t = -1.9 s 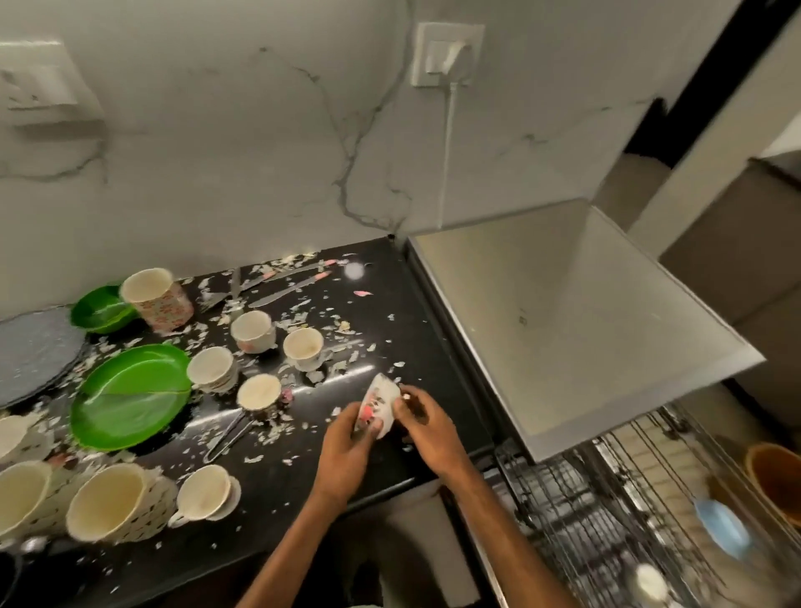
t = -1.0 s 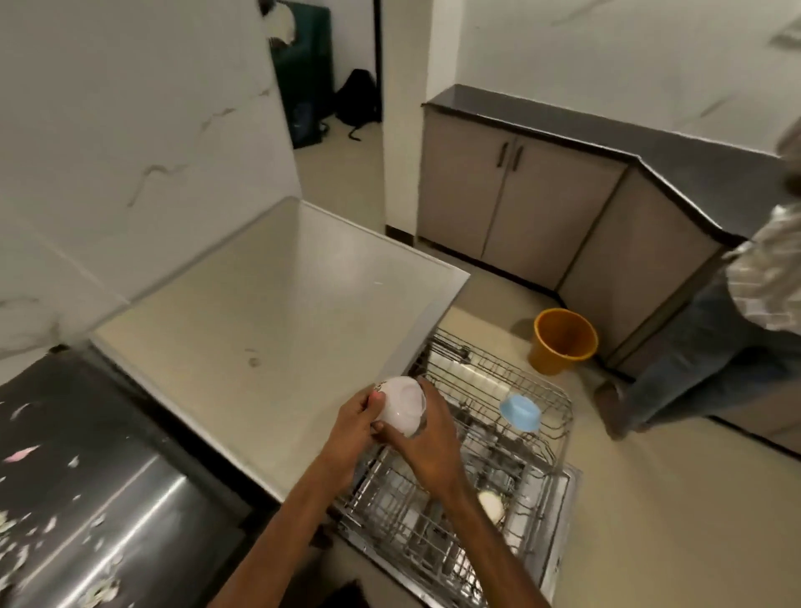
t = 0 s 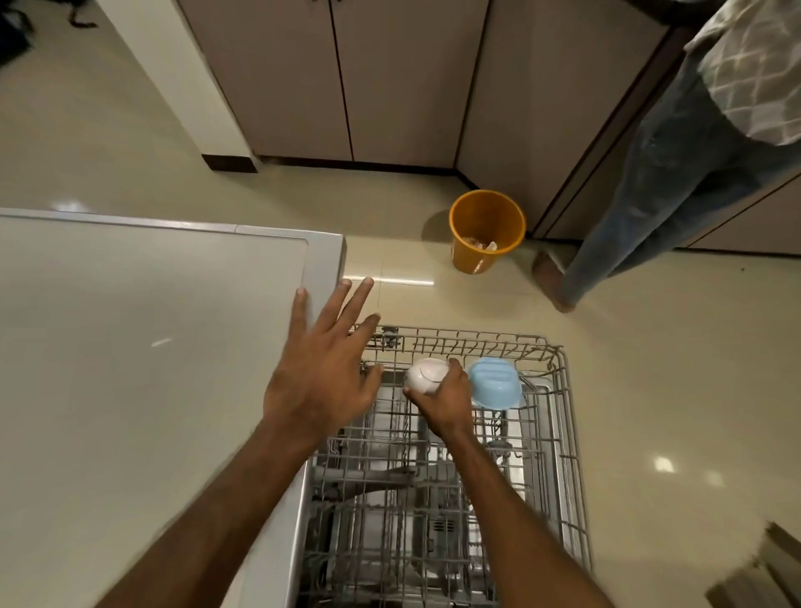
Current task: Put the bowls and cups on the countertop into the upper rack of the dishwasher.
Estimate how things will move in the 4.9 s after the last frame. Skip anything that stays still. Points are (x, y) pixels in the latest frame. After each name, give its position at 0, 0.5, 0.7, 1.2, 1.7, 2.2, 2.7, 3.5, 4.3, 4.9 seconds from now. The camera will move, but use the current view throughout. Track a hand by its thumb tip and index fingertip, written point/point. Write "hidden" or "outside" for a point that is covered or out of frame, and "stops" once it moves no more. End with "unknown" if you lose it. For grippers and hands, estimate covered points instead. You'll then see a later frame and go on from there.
left hand: (381, 364)/(370, 312) (379, 363)/(368, 324) (377, 362)/(366, 330) (379, 363)/(369, 330) (376, 361)/(369, 323) (309, 529)/(261, 464) outside unknown
right hand: (406, 390)/(452, 360) (405, 383)/(442, 358) (407, 383)/(443, 362) (469, 396)/(489, 372) (458, 417)/(474, 378) (405, 503)/(407, 440) outside unknown

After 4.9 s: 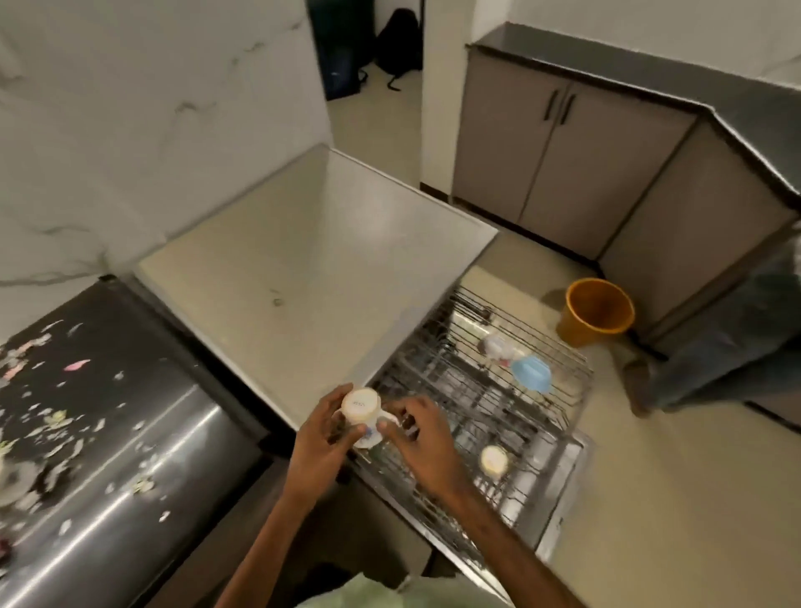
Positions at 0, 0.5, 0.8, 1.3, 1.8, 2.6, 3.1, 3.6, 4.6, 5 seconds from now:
white teacup with blue flower: (363, 414) (448, 430) (460, 417) (460, 433) stops
white teacup with blue flower: outside outside outside outside outside outside outside outside (204, 418) (383, 412)
left hand: (367, 430)/(354, 390) (448, 448)/(457, 417) (453, 432)/(461, 408) (458, 448)/(458, 424) (466, 454)/(464, 424) (401, 374)/(396, 377) (29, 552)/(28, 566) outside (152, 444)/(176, 428) (383, 439)/(377, 402)
right hand: (378, 421)/(382, 413) (463, 444)/(460, 445) (480, 438)/(481, 422) (486, 442)/(489, 437) (475, 448)/(485, 439) (408, 380)/(405, 369) (118, 497)/(108, 484) outside (203, 441)/(191, 430) (391, 422)/(384, 421)

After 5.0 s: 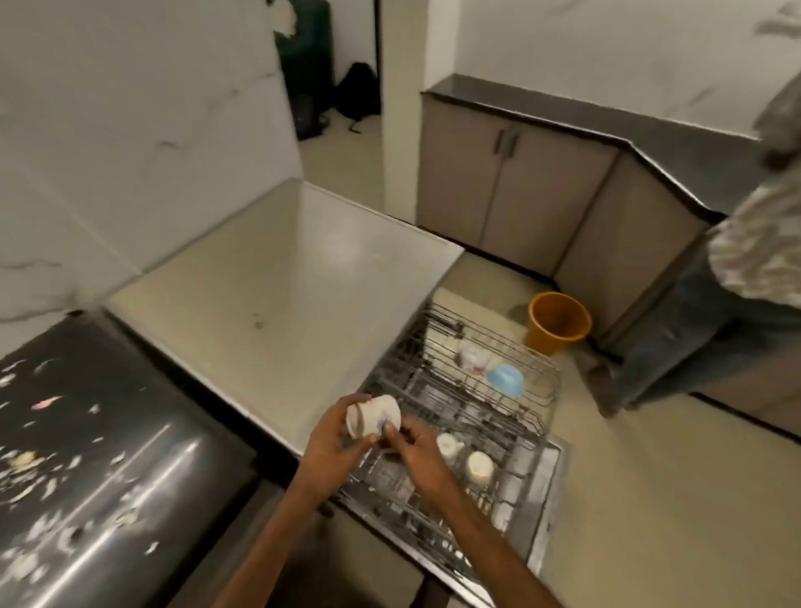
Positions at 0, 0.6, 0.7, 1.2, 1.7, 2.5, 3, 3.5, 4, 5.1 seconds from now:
white teacup with blue flower: (374, 417) (427, 420) (427, 418) (427, 426) (428, 427) stops
left hand: (378, 440)/(369, 405) (429, 433)/(417, 408) (429, 429)/(418, 407) (428, 438)/(422, 419) (434, 444)/(421, 419) (430, 444)/(419, 418) (433, 444)/(421, 418) (437, 446)/(424, 421) (437, 443)/(422, 416) (183, 449)/(182, 462)
right hand: (384, 424)/(377, 424) (466, 486)/(462, 475) (467, 479)/(464, 463) (452, 451)/(455, 437) (450, 471)/(453, 436) (449, 467)/(451, 434) (454, 467)/(455, 435) (447, 466)/(460, 437) (446, 458)/(461, 436) (216, 428)/(218, 418)

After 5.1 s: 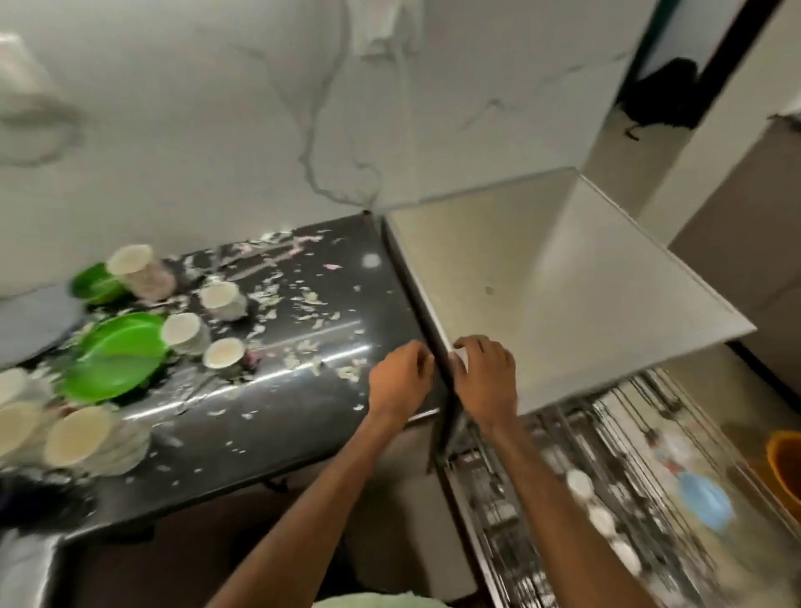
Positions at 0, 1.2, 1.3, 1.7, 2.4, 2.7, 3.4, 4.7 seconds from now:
steel cup with wire handle: hidden (231, 372) (241, 371) (318, 392) (600, 562) (682, 590) (664, 498) (655, 484)
left hand: (418, 357)/(412, 365) (180, 415)/(182, 420) (191, 415)/(192, 419) (229, 384)/(221, 372) (606, 566)/(602, 561) (684, 602)/(676, 590) (664, 501)/(657, 485) (666, 483)/(654, 467)
right hand: (445, 357)/(447, 350) (231, 393)/(215, 347) (232, 398)/(228, 350) (309, 422)/(310, 370) outside/(631, 544) outside (718, 557)/(711, 545) (687, 538)/(689, 531)

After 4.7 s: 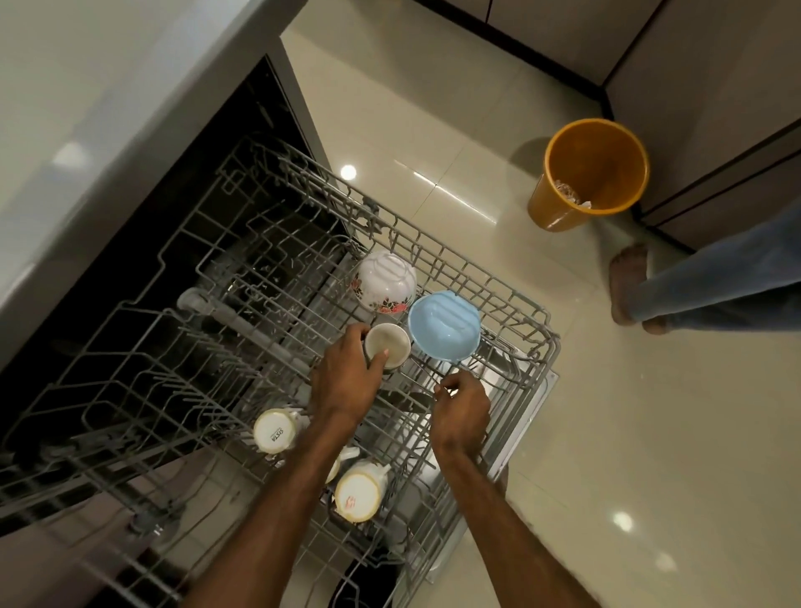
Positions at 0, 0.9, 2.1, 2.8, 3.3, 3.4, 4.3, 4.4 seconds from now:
left hand: (386, 347)/(368, 330) (322, 393)/(322, 383) outside unknown
right hand: (442, 390)/(441, 381) (420, 412)/(410, 408) outside unknown

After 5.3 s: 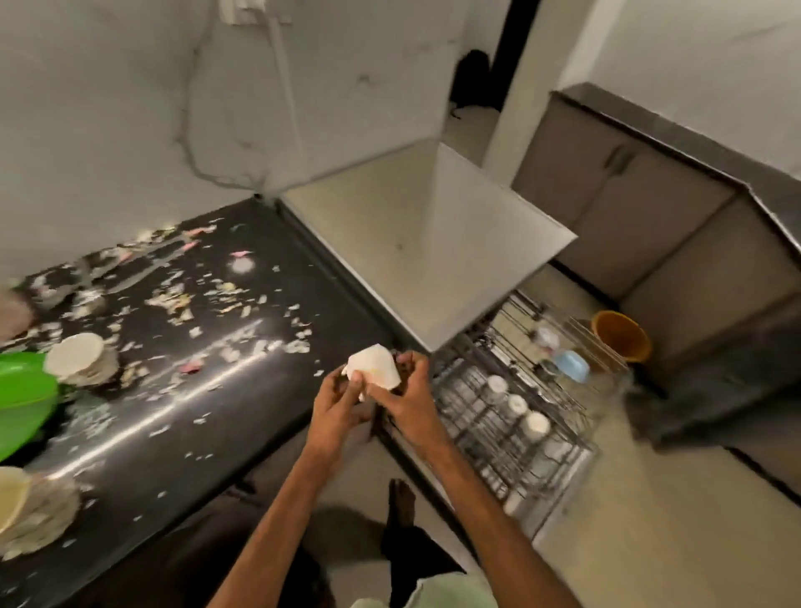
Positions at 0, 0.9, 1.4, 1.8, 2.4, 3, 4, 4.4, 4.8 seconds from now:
white teacup with orange flower: (373, 369) (515, 380) (493, 369) (516, 382) (500, 374) (484, 367) stops
left hand: (367, 379)/(364, 370) (529, 397)/(516, 365) (498, 384)/(499, 360) (517, 399)/(525, 372) (502, 389)/(506, 361) (481, 377)/(493, 359) (481, 377)/(492, 359) (482, 383)/(490, 366) (482, 380)/(483, 359)
right hand: (373, 392)/(401, 364) (510, 390)/(523, 366) (493, 382)/(505, 367) (531, 417)/(551, 418) (528, 423)/(548, 418) (510, 385)/(519, 378) (502, 384)/(510, 377) stops

